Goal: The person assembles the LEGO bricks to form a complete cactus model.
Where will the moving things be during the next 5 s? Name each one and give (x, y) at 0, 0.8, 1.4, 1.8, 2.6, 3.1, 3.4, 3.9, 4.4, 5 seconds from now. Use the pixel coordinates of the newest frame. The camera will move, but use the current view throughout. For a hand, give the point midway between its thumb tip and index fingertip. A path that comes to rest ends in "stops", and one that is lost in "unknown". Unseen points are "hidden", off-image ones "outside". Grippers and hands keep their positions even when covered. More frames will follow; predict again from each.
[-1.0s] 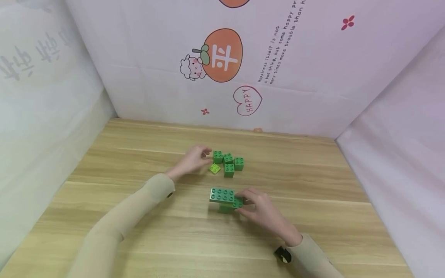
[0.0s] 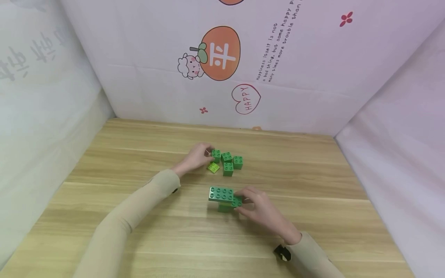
green 2x2 LEGO brick: (216, 155) (210, 158) (207, 168) (206, 174) (207, 184) (208, 187) stops
left hand: (219, 154) (213, 157) (211, 167) (209, 173) (211, 183) (212, 186) (212, 186) (213, 186) stops
right hand: (239, 203) (239, 203) (239, 203) (239, 203) (239, 203) (239, 203) (237, 202) (233, 196) stops

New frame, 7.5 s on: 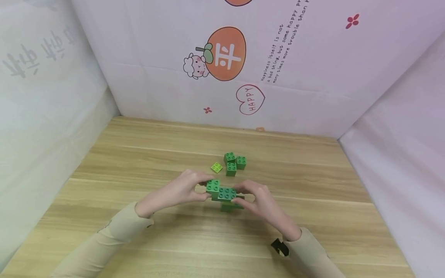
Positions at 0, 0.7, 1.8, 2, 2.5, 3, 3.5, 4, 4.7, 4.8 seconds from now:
green LEGO cactus assembly: (227, 198) hidden (228, 197) (227, 197) (227, 197) (227, 197) (226, 197) (220, 196) (211, 195) (210, 195)
green 2x2 LEGO brick: (213, 188) (213, 187) (213, 187) (213, 188) (212, 188) (213, 187) (211, 187) (204, 185) (194, 185) (193, 185)
left hand: (218, 191) (217, 189) (221, 191) (223, 193) (227, 198) (230, 198) (228, 198) (220, 194) (211, 194) (210, 194)

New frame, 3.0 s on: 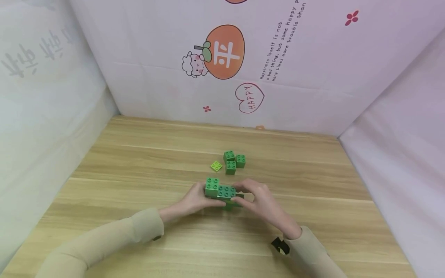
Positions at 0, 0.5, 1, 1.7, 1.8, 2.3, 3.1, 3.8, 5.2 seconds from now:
green LEGO cactus assembly: (226, 195) (225, 196) (219, 194) (210, 193) stops
green 2x2 LEGO brick: (212, 186) (211, 186) (203, 184) (193, 184) stops
left hand: (229, 197) (227, 197) (220, 193) (211, 193) stops
right hand: (235, 195) (238, 189) (240, 183) (234, 178) (232, 177) (228, 167) (219, 159) (217, 168) (221, 165)

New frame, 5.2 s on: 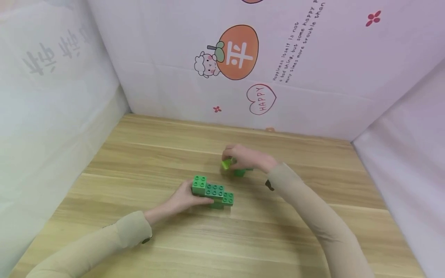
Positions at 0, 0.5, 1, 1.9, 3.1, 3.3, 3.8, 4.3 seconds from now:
lime 2x2 LEGO plate: (226, 164) (233, 170) (236, 180) (236, 192) (236, 195) stops
right hand: (230, 167) (238, 173) (241, 183) (240, 195) (240, 199) stops

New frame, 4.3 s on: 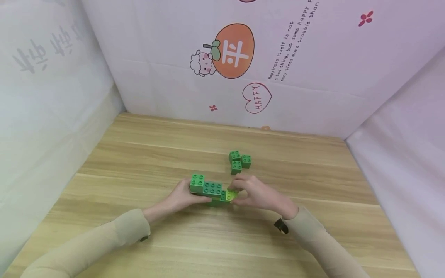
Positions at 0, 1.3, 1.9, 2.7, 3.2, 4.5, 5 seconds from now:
green 2x2 LEGO brick: (247, 161) (247, 161) (247, 161) (247, 161) (246, 161) (255, 168) (251, 176)
right hand: (235, 198) (234, 197) (246, 176) (256, 157) (253, 160) (261, 167) (258, 175)

